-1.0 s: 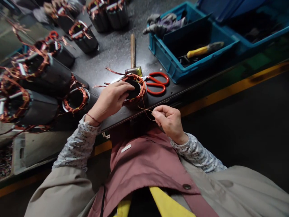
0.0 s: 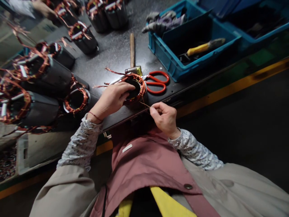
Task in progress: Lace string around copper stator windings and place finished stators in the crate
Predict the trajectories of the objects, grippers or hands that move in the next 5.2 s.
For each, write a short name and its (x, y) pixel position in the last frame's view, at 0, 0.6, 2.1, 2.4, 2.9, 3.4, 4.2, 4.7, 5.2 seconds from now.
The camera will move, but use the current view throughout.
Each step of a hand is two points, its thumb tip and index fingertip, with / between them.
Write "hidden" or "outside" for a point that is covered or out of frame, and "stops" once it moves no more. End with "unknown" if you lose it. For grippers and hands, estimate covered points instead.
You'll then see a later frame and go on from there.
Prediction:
copper-wound stator: (134, 90) (133, 90) (131, 92) (133, 90) (133, 89) (127, 87) stops
thin lacing string: (145, 105) (144, 101) (132, 113) (134, 119) (140, 106) (132, 92) (138, 105) (138, 103) (137, 100)
left hand: (128, 94)/(137, 90) (131, 93)/(133, 96) (136, 105)/(137, 98) (139, 102)/(138, 98) (126, 98)/(130, 97) (130, 101)/(132, 97) (128, 99)/(130, 97) (128, 98)/(130, 94) (127, 98)/(130, 92)
right hand: (151, 107)/(151, 113) (149, 106)/(146, 96) (163, 114)/(162, 127) (138, 142)/(142, 149) (148, 99)/(146, 87) (135, 94)/(131, 89) (142, 111)/(145, 117) (141, 105)/(143, 112) (138, 101)/(140, 109)

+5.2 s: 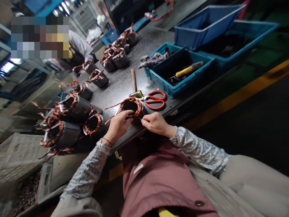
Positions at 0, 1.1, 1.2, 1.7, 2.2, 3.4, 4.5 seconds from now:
thin lacing string: (140, 119) (140, 113) (140, 113) (139, 114) (139, 116) (137, 122) (142, 126)
left hand: (132, 118)/(134, 113) (132, 102)/(131, 108) (138, 104)/(136, 109) (142, 114)/(143, 116) (140, 122)/(143, 121) (138, 120)/(138, 113) (131, 114)/(135, 112)
right hand: (141, 119)/(145, 126) (142, 120)/(142, 113) (144, 124)/(141, 119) (147, 119)/(145, 117) (137, 113)/(142, 120) (138, 129)/(141, 135) (144, 121)/(146, 125)

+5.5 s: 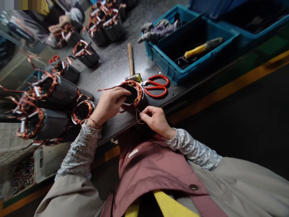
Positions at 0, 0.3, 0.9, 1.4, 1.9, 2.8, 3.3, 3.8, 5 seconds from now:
thin lacing string: (138, 116) (138, 116) (135, 116) (133, 116) (134, 113) (135, 111) (137, 108) stops
left hand: (127, 97)/(132, 96) (127, 98)/(133, 96) (131, 101)/(135, 103) (130, 100)/(134, 99) (131, 101)/(137, 101) (130, 100)/(131, 103) (132, 98)/(131, 103) (137, 107)/(139, 109) (136, 109)/(137, 110)
right hand: (140, 113)/(142, 118) (140, 113)/(142, 117) (135, 107)/(137, 112) (133, 108)/(136, 112) (135, 109)/(138, 110) (135, 111)/(134, 118) (140, 111)/(139, 112) (141, 110)/(139, 111) (138, 105)/(140, 111)

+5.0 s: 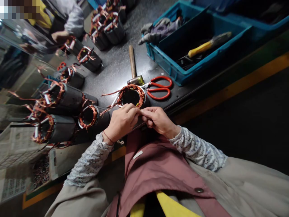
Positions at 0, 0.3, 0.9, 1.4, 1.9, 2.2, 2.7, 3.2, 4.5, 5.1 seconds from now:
copper-wound stator: (132, 99) (132, 99) (133, 101) (134, 99) (134, 101) (134, 101) (134, 101) (134, 101) (133, 101) (106, 112)
red-handled scissors: (155, 88) (155, 88) (155, 88) (155, 88) (155, 94) (171, 99) (159, 117) (158, 117) (160, 86) (162, 98)
thin lacing string: (140, 111) (139, 111) (137, 113) (132, 118) (133, 116) (132, 116) (133, 115) (134, 113) hidden hidden
left hand: (138, 113)/(139, 114) (138, 114)/(139, 114) (137, 111)/(136, 108) (133, 114)/(133, 110) (135, 120)/(139, 118) (133, 123)/(138, 121) (135, 123)/(140, 123) (135, 122)/(140, 123) (138, 108)/(141, 97) (96, 115)/(89, 88)
right hand: (139, 110)/(142, 116) (137, 111)/(141, 115) (145, 115)/(145, 121) (137, 132)/(135, 135) (158, 93)/(150, 86) (170, 106)/(165, 98) (147, 125)/(150, 120) (144, 125)/(149, 121) (145, 90)/(158, 91) (157, 99)/(158, 92)

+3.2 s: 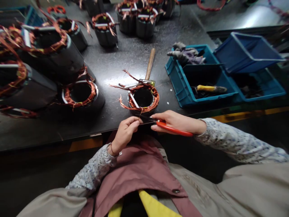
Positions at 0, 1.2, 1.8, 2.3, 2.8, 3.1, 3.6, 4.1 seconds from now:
copper-wound stator: (143, 100) (142, 100) (119, 100) (66, 83) stops
copper-wound stator: (105, 30) (105, 30) (105, 30) (105, 30) (105, 30) (104, 32) (122, 85) (128, 99)
red-handled scissors: (163, 125) (174, 100) (163, 109) (161, 103) (165, 100) stops
left hand: (140, 121)/(142, 124) (148, 110)/(154, 100) (123, 99)/(122, 64) (73, 92)/(74, 67) (119, 103)/(125, 104) (118, 104)/(122, 104) (122, 102)/(118, 88) (133, 107)/(131, 110)
right hand: (150, 128)/(150, 125) (162, 96)/(169, 102) (160, 108)/(161, 102) (161, 104)/(162, 98) (110, 40)/(106, 34) (95, 38)/(98, 31) (123, 99)/(120, 87) (144, 93)/(145, 99)

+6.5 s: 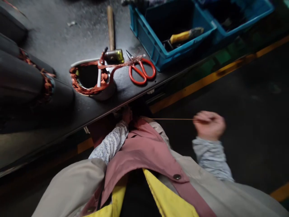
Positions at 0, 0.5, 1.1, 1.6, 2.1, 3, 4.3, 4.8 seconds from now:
copper-wound stator: (93, 80) (93, 80) (92, 82) (93, 84) (95, 83) (95, 83) (90, 85) (90, 85)
thin lacing string: (169, 119) (148, 109) (106, 88) (109, 99) (107, 97) (102, 93) (100, 101) (96, 105)
left hand: (131, 105)/(133, 107) (125, 120)/(126, 116) (96, 91)/(97, 91) (88, 92)/(93, 82) (86, 85)/(97, 82) (93, 89)/(104, 89) (105, 108)/(106, 107) (100, 112)/(101, 109)

